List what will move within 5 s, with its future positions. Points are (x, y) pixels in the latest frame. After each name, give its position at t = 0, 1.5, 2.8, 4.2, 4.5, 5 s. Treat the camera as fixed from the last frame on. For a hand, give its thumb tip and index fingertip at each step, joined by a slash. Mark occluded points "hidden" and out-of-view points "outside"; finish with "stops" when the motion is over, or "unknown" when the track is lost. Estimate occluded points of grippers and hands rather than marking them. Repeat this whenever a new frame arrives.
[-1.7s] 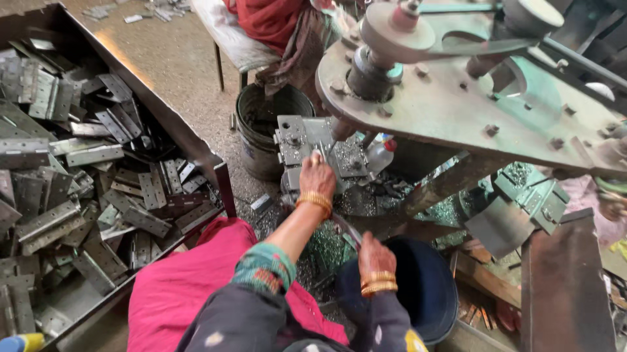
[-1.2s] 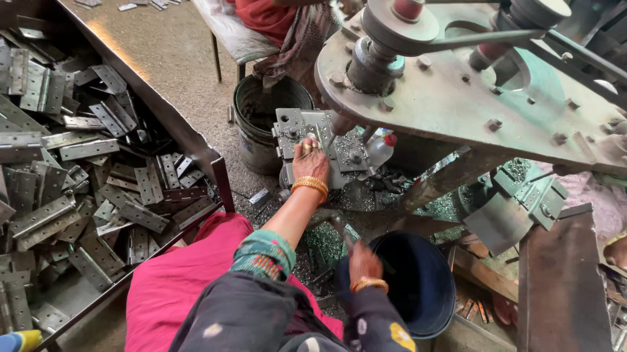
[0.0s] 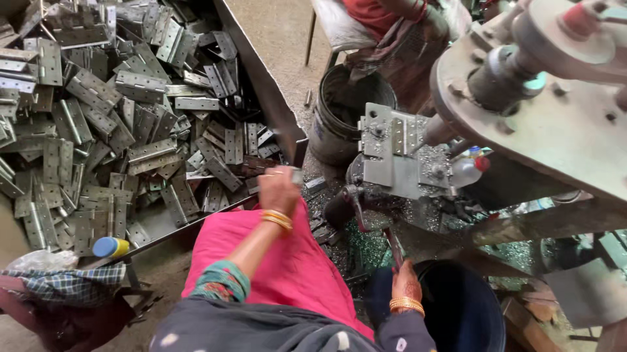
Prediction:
metal drill press lever handle: (395, 249) (387, 245) (400, 259) (403, 228) (387, 245) (388, 247)
steel butt hinge: (274, 180) (394, 152) (401, 143) (399, 163) (398, 157) (394, 147)
left hand: (296, 182)/(294, 171) (392, 170)/(387, 157) (402, 169)/(396, 158) (392, 176)/(387, 166) (389, 172)/(386, 160) (388, 169)/(387, 159)
right hand: (400, 268)/(410, 264) (394, 256)/(398, 253) (417, 262)/(423, 257) (418, 245)/(421, 242) (389, 264)/(397, 256) (391, 264)/(400, 258)

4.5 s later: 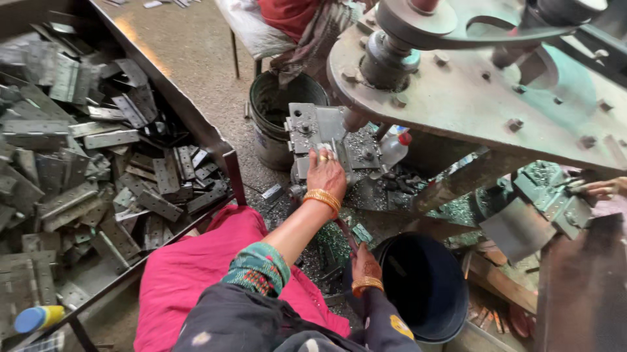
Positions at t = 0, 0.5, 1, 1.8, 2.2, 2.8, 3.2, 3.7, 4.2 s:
metal drill press lever handle: (350, 238) (351, 239) (355, 237) (365, 241) (356, 236) (360, 222) (357, 231) (353, 241) (348, 239)
steel butt hinge: (331, 154) (326, 145) (325, 136) (325, 130) (325, 130) (325, 130) (325, 130) (325, 130) hidden
steel butt hinge: hidden hidden hidden (200, 203) (249, 206) (335, 168) (331, 162) (327, 151) (325, 138)
left hand: (332, 169)/(327, 158) (330, 166)/(327, 157) (327, 169)/(325, 157) (215, 213)/(213, 209) (247, 203)/(243, 187) (338, 188)/(334, 177) (333, 175)/(328, 165) (332, 171)/(328, 161) (329, 161)/(325, 147)
right hand: (355, 255)/(361, 245) (357, 254)/(365, 247) (360, 253)/(368, 246) (365, 258)/(375, 251) (360, 254)/(367, 249) (368, 233)/(375, 232) (366, 245)/(372, 242) (360, 254)/(367, 247) (355, 252)/(362, 245)

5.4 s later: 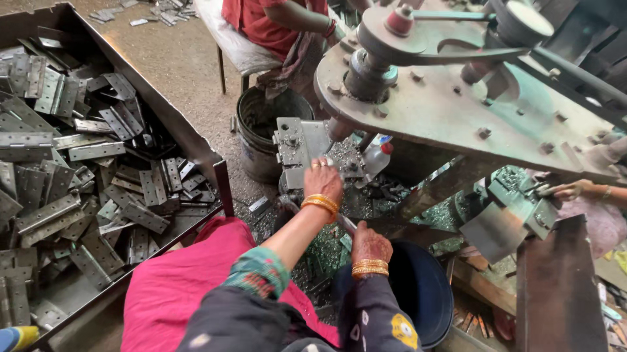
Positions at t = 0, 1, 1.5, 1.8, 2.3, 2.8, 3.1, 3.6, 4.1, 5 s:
metal drill press lever handle: (347, 225) (347, 228) (345, 245) (347, 237) (357, 242) (353, 244) (352, 243) (350, 224) (340, 240) (345, 243)
steel butt hinge: (324, 163) (317, 156) (319, 145) (316, 139) (319, 132) (319, 132) (319, 132) (319, 132) (319, 132) hidden
steel butt hinge: hidden hidden hidden hidden hidden (157, 183) (275, 204) (326, 169) (323, 157) (315, 146)
left hand: (332, 177)/(329, 173) (320, 172)/(318, 164) (319, 167)/(316, 157) (317, 170)/(314, 160) (283, 188)/(281, 179) (166, 185)/(167, 186) (269, 199)/(266, 179) (328, 193)/(322, 188) (324, 178)/(319, 172) (317, 164)/(315, 154)
right hand: (363, 228)/(366, 229) (355, 249)/(361, 247) (350, 255)/(358, 249) (352, 257)/(359, 253) (359, 259)/(368, 257) (355, 258)/(365, 251) (354, 251)/(363, 246) (360, 232)/(364, 233) (345, 253)/(351, 248) (349, 258)/(356, 250)

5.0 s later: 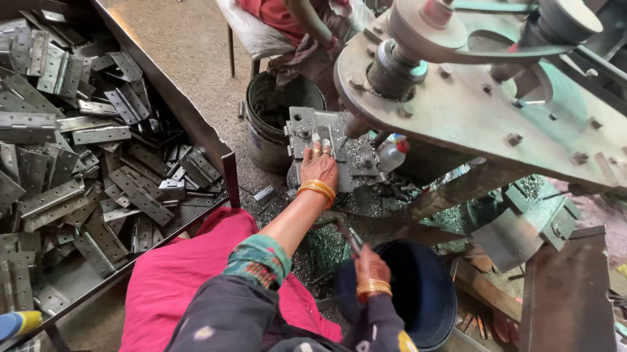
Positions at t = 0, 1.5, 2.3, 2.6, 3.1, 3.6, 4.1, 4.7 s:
metal drill press lever handle: (352, 240) (360, 219) (349, 231) (348, 232) (350, 237) (354, 239) (361, 239) (357, 225)
steel butt hinge: (328, 140) (342, 160) (333, 148) (333, 142) (336, 137) (332, 132) (333, 123) (333, 123)
steel butt hinge: hidden hidden hidden hidden hidden hidden (168, 201) (273, 186)
left hand: (329, 159)/(328, 148) (341, 171)/(335, 169) (337, 167)/(334, 162) (334, 167)/(331, 159) (329, 156)/(327, 143) (327, 159)/(326, 146) (179, 201)/(182, 190) (276, 194)/(279, 186)
right hand: (355, 256)/(363, 247) (375, 227)/(377, 227) (354, 248)/(363, 244) (353, 246)/(363, 245) (353, 247)/(361, 244) (360, 257)/(368, 253) (366, 253)/(376, 249) (353, 234)/(367, 219)

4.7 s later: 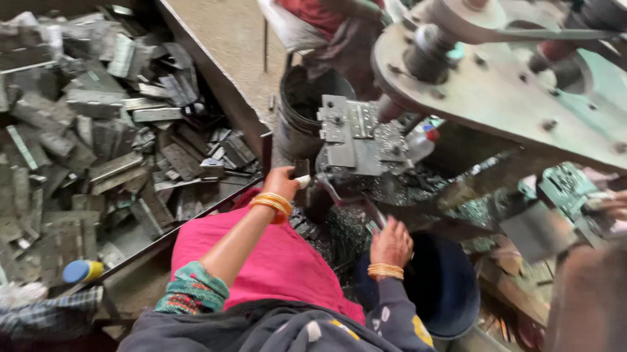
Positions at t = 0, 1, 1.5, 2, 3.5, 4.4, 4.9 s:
metal drill press lever handle: (377, 217) (389, 193) (369, 226) (368, 229) (390, 205) (370, 228) (373, 232)
steel butt hinge: (297, 176) (368, 154) (363, 139) (362, 135) (381, 142) (364, 141) (359, 137)
left hand: (300, 183)/(303, 176) (364, 181)/(358, 177) (362, 161)/(355, 146) (357, 157)/(352, 145) (379, 159)/(378, 156) (358, 165)/(355, 153) (355, 156)/(351, 151)
right hand: (372, 226)/(387, 212) (400, 202)/(403, 198) (376, 244)/(378, 242) (371, 244)/(377, 242) (402, 217)/(405, 212) (375, 248)/(382, 243) (378, 248)/(385, 245)

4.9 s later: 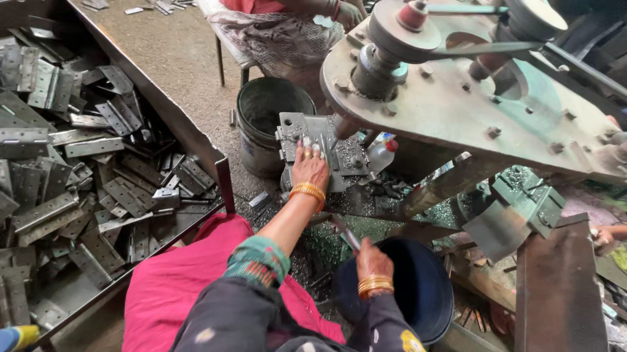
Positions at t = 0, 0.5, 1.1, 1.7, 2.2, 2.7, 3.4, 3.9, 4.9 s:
metal drill press lever handle: (348, 236) (350, 223) (348, 238) (343, 233) (372, 198) (358, 194) (339, 231) (344, 235) (345, 220)
steel butt hinge: (319, 145) (320, 127) (318, 122) (318, 122) (318, 122) (318, 122) (318, 122) (318, 122) hidden
steel butt hinge: hidden hidden hidden (184, 194) (270, 220) (329, 162) (321, 148) (325, 141) (311, 128)
left hand: (321, 162)/(318, 157) (322, 157)/(318, 145) (205, 196)/(197, 186) (199, 193)/(198, 194) (266, 216)/(268, 200) (337, 187)/(334, 169) (322, 163)/(318, 170) (325, 164)/(321, 159) (314, 158)/(314, 144)
right hand: (356, 250)/(362, 246) (359, 247)/(363, 245) (358, 256)/(364, 251) (347, 251)/(359, 238) (284, 227)/(282, 214) (369, 204)/(373, 194) (350, 246)/(355, 240) (353, 248)/(358, 241) (360, 234)/(364, 229)

